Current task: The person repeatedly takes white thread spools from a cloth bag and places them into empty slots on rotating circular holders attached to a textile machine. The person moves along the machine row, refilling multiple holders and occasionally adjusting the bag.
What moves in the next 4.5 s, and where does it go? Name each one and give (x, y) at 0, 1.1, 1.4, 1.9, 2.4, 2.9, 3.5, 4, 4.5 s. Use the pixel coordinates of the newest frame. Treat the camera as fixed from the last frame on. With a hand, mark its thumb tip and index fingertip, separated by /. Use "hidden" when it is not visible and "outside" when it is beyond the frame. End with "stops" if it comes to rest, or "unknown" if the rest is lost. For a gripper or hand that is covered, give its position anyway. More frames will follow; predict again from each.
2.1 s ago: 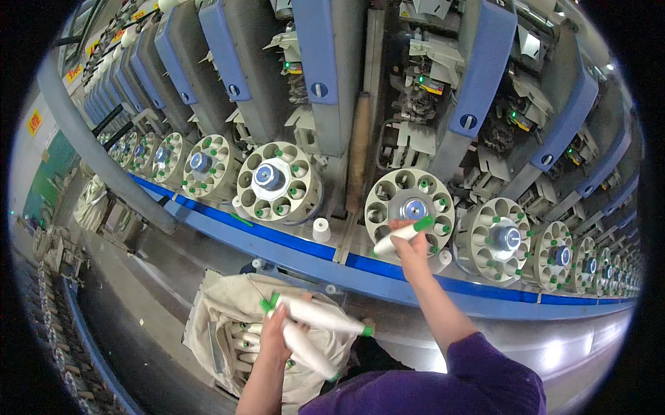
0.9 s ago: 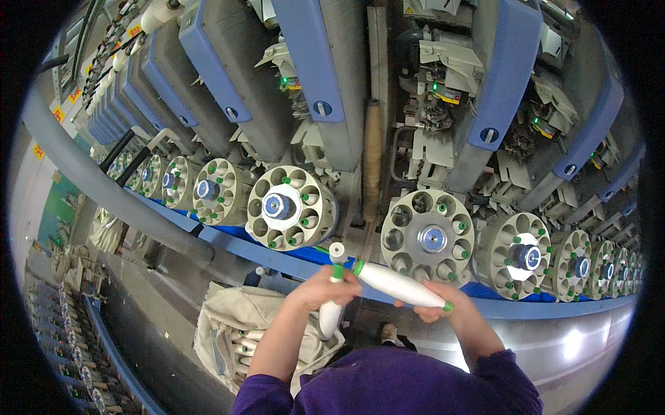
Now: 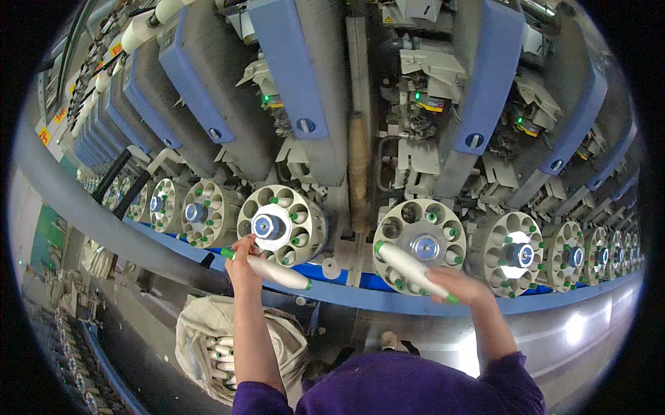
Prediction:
cream cloth bag on a cart: (237, 348) (237, 348) (237, 348) (237, 348) (237, 348) (237, 348) (237, 348) (237, 348) (225, 354)
white spool with green tips: (414, 271) (417, 287) (417, 287) (417, 287) (417, 287) (417, 287) hidden hidden hidden
white spool with green tips: (272, 272) (381, 251) (385, 253) (385, 253) (385, 253) (385, 253) (385, 253) hidden hidden
white spool with green tips: hidden (396, 276) (396, 276) (396, 276) (396, 276) (396, 276) (407, 296) hidden hidden
left hand: (246, 237)/(249, 237) (380, 235)/(381, 236) (432, 265)/(438, 279) (368, 291)/(362, 281) (357, 322)/(357, 321) (414, 290)/(412, 279) (429, 338)/(431, 325) (418, 305)/(410, 277) (252, 377)/(254, 378)
right hand: (429, 272)/(421, 281) (466, 282)/(472, 294) (437, 241)/(429, 247) (415, 261)/(406, 255) (429, 238)/(424, 243) (447, 240)/(444, 242) (397, 278)/(407, 283) (472, 232)/(475, 220) (342, 365)/(341, 360)

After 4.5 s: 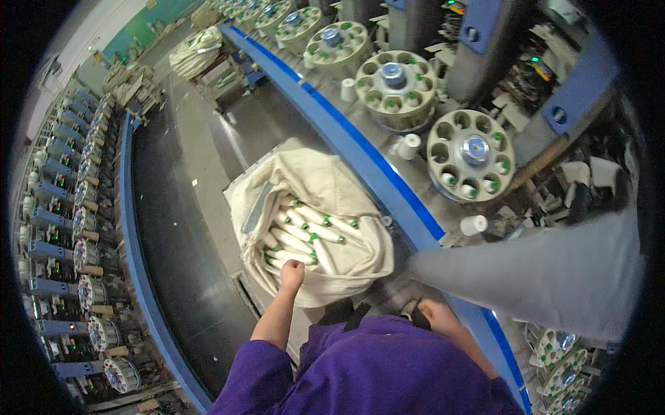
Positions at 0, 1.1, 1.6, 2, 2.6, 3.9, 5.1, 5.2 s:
cream cloth bag on a cart: (310, 228) (273, 161) stops
white spool with green tips: hidden (337, 265) (342, 220) (471, 191) (471, 191) (471, 191) hidden hidden
white spool with green tips: hidden hidden (321, 213) (398, 128) (446, 108) (474, 188) stops
white spool with green tips: hidden hidden (310, 215) (376, 141) (422, 118) (390, 128) (441, 140) (440, 142)
white spool with green tips: hidden hidden (299, 220) (368, 153) (438, 127) hidden (451, 180) (451, 180)
left hand: (301, 263)/(300, 264) (287, 253)/(288, 261) (299, 169)/(313, 178) (340, 100)/(356, 105) (394, 77)/(408, 83) (384, 72)/(392, 68) (440, 144)/(440, 136) (442, 151)/(443, 142)
right hand: (418, 314)/(417, 309) (327, 281)/(346, 270) (341, 213)/(328, 222) (527, 227)/(517, 229) (523, 188)/(520, 187) (407, 159)/(399, 175) (489, 145)/(491, 151) (476, 158)/(482, 160)

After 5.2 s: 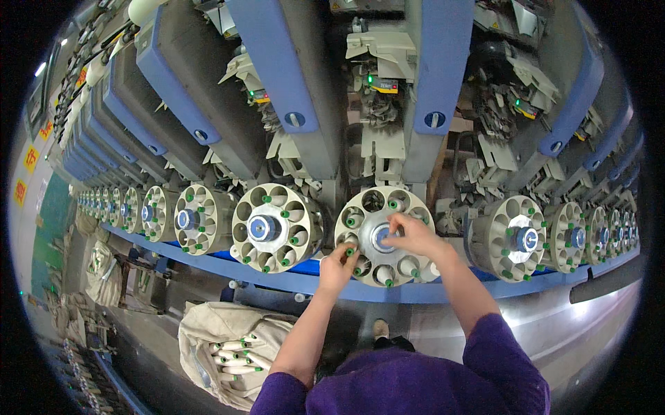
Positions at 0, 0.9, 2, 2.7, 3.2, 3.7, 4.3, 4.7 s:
cream cloth bag on a cart: (241, 353) (241, 353) (241, 353) (218, 357) (162, 313) stops
white spool with green tips: (348, 245) (354, 275) (360, 266) hidden hidden hidden hidden hidden
white spool with green tips: hidden hidden hidden hidden hidden (244, 342) (205, 262) (251, 254)
white spool with green tips: hidden hidden hidden hidden hidden (237, 359) (206, 282) (228, 256)
left hand: (357, 255)/(351, 246) (366, 318)/(366, 309) (302, 263)/(292, 250) (255, 388)/(255, 388) (270, 375)/(268, 366) (217, 334)/(226, 331) (180, 252)/(190, 246) (223, 227)/(222, 217)
right hand: (389, 237)/(395, 231) (345, 252)/(357, 259) (392, 233)/(395, 230) (270, 343)/(274, 340) (250, 346)/(243, 338) (241, 352)/(245, 347) (310, 243)/(301, 255) (250, 240)/(249, 238)

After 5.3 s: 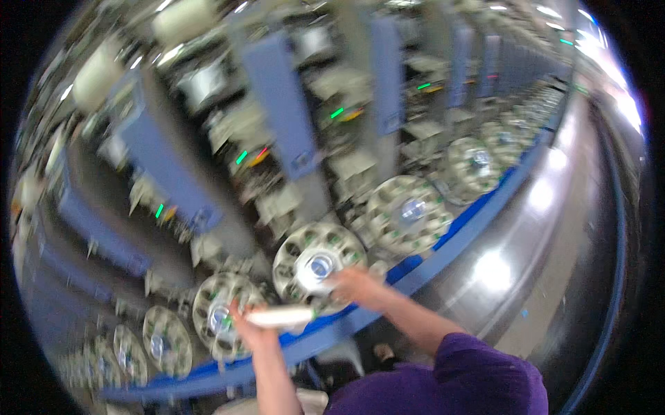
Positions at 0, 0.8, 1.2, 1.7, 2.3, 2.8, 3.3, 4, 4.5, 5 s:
white spool with green tips: (281, 316) hidden hidden (298, 292) (303, 288) (299, 292) (321, 302) hidden hidden hidden
white spool with green tips: hidden hidden hidden hidden hidden outside outside (250, 327) (272, 309) hidden
left hand: (228, 304)/(236, 299) (267, 268)/(264, 270) (323, 290)/(323, 299) (287, 296)/(269, 281) (330, 318)/(326, 305) (318, 302)/(302, 299) (303, 413)/outside (207, 330)/(217, 324) (254, 303)/(255, 303) (282, 376)/(271, 377)
right hand: (334, 284)/(328, 282) (307, 280)/(317, 287) (316, 268)/(311, 267) (332, 264)/(330, 257) (292, 266)/(301, 267) (307, 259)/(314, 264) (325, 265)/(327, 253) (277, 326)/(282, 320) (311, 261)/(317, 277) (322, 242)/(327, 238)

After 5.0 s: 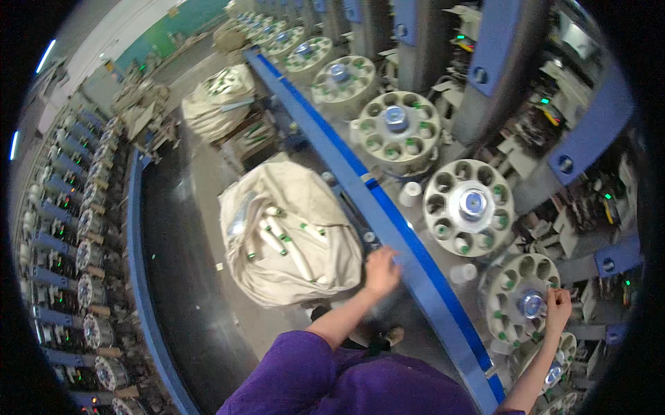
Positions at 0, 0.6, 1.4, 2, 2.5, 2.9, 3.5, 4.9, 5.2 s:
cream cloth bag on a cart: (291, 234) (287, 234) (268, 190) stops
white spool with green tips: (297, 258) (297, 256) (317, 229) (370, 186) (436, 156) (439, 149) hidden hidden hidden
white spool with green tips: hidden hidden (293, 273) (354, 197) (418, 167) (425, 158) (426, 140) hidden hidden
white spool with green tips: hidden hidden hidden (343, 212) (403, 187) (409, 173) (410, 162) (436, 202) (434, 209)
left hand: (398, 265)/(395, 254) (248, 243)/(247, 239) (292, 245)/(286, 243) (334, 160)/(345, 167) (384, 124)/(404, 131) (409, 122)/(420, 134) (396, 97)/(413, 108) (424, 228)/(432, 210) (411, 220)/(414, 198)
right hand: (545, 294)/(547, 297) (310, 273)/(315, 266) (320, 236)/(325, 235) (393, 228)/(371, 241) (468, 204)/(469, 195) (520, 229)/(513, 228) (467, 222)/(450, 228) (464, 208)/(460, 216) (511, 217)/(511, 226)

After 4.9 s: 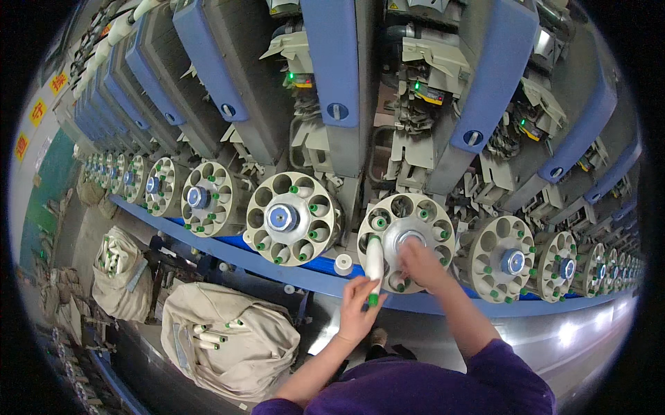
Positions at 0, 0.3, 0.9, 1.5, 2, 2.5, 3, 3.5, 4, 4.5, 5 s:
white spool with green tips: hidden hidden hidden hidden (213, 338) (221, 332) (243, 318) (421, 280) hidden hidden hidden
white spool with green tips: hidden hidden hidden hidden hidden hidden hidden (326, 276) (484, 237) hidden hidden
bunch of white spools: hidden hidden hidden hidden (236, 358) (251, 350) (217, 336) (302, 299) (462, 258) (406, 246) (253, 243)
left hand: (382, 297)/(379, 282) (364, 294)/(352, 275) (271, 332)/(267, 325) (218, 341)/(218, 343) (221, 346)/(226, 344) (234, 336)/(231, 340) (197, 319)/(209, 316) (273, 269)/(286, 251) (473, 231)/(469, 218) (402, 200)/(406, 196) (222, 205)/(236, 203)
right hand: (402, 251)/(402, 257) (452, 234)/(456, 240) (424, 233)/(430, 222) (220, 335)/(217, 326) (221, 342)/(221, 331) (237, 332)/(231, 320) (252, 343)/(257, 334) (401, 289)/(398, 299) (528, 270)/(518, 277) (457, 247)/(450, 228) (319, 233)/(319, 238)

